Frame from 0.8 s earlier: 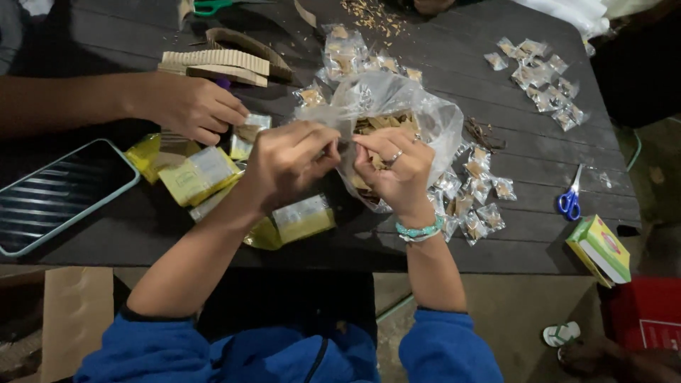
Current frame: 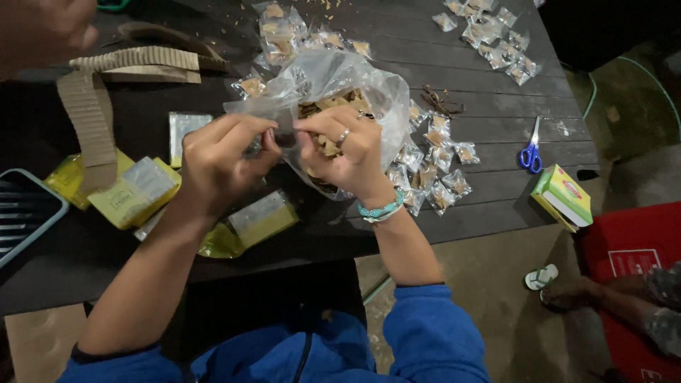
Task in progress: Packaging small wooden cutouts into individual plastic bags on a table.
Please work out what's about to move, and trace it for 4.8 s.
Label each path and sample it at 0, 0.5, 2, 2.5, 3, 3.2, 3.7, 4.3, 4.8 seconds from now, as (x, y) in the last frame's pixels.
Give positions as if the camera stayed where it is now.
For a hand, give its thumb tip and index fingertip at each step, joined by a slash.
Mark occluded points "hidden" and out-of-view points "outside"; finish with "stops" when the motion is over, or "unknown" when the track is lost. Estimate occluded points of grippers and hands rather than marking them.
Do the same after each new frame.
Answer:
small clear packet with brown piece: (284, 136) (217, 140) (291, 143) (287, 144) (226, 124) (293, 139) (249, 125) (157, 100) (188, 96)
left hand: (271, 129)/(276, 128) (183, 104)/(202, 109) (289, 130)/(286, 124) (287, 130)/(278, 127) (239, 109)/(219, 98) (293, 133)/(287, 123) (111, 171)/(134, 94) (165, 89)/(163, 91) (220, 157)/(231, 143)
right hand: (299, 131)/(297, 128) (304, 124)/(304, 123) (298, 134)/(298, 128) (292, 132)/(293, 133) (320, 126)/(316, 122) (302, 134)/(306, 136) (301, 134)/(301, 133) (266, 183)/(256, 176) (306, 198)/(290, 188)

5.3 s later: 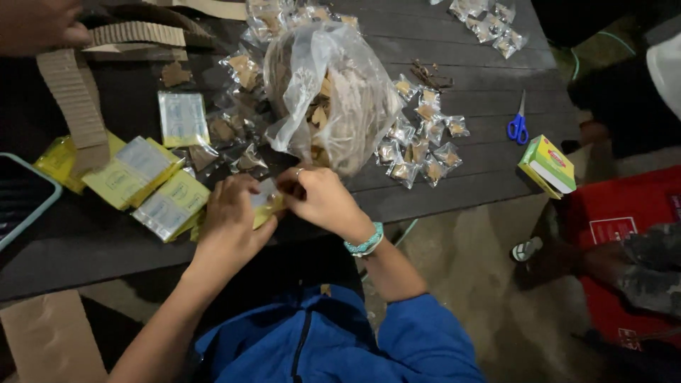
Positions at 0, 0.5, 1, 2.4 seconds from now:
left hand: (275, 218)/(256, 192) (270, 228)/(272, 180) (302, 221)/(314, 201) (299, 212)/(297, 216)
right hand: (281, 197)/(276, 180) (293, 195)/(284, 192) (319, 212)/(314, 216) (351, 134)/(332, 115)

